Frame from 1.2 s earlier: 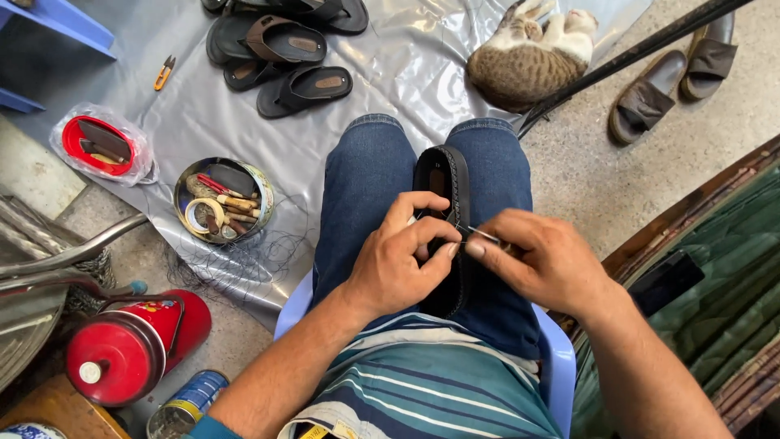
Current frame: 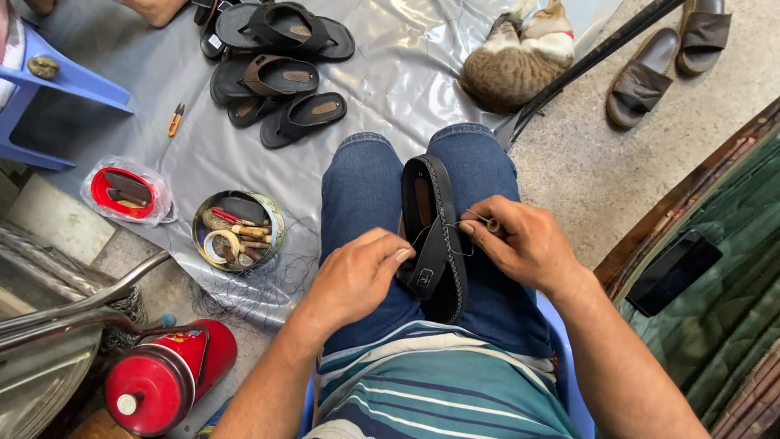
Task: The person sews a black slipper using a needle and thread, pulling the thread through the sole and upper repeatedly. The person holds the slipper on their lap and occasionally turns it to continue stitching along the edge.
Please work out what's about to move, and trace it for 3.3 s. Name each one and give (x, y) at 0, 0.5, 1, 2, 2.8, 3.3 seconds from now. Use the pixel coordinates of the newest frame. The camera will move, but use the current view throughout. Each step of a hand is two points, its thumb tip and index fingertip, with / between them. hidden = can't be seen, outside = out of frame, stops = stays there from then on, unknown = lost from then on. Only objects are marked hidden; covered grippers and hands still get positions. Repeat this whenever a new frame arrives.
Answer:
stitching awl needle: (485, 223) (492, 223) (491, 218) (461, 219) (453, 221) (445, 219)
thin sewing thread: (420, 248) (421, 232) (426, 229) (334, 246) (337, 253) (395, 236)
left hand: (403, 250)/(412, 249) (411, 232)/(414, 207) (405, 234)/(421, 216) (434, 246)/(430, 239) (441, 242)/(439, 231) (378, 250)/(383, 247)
right hand: (466, 222)/(468, 216) (464, 219)/(466, 220) (467, 219)/(466, 215) (479, 232)/(445, 219) (467, 230)/(446, 218) (455, 234)/(444, 221)

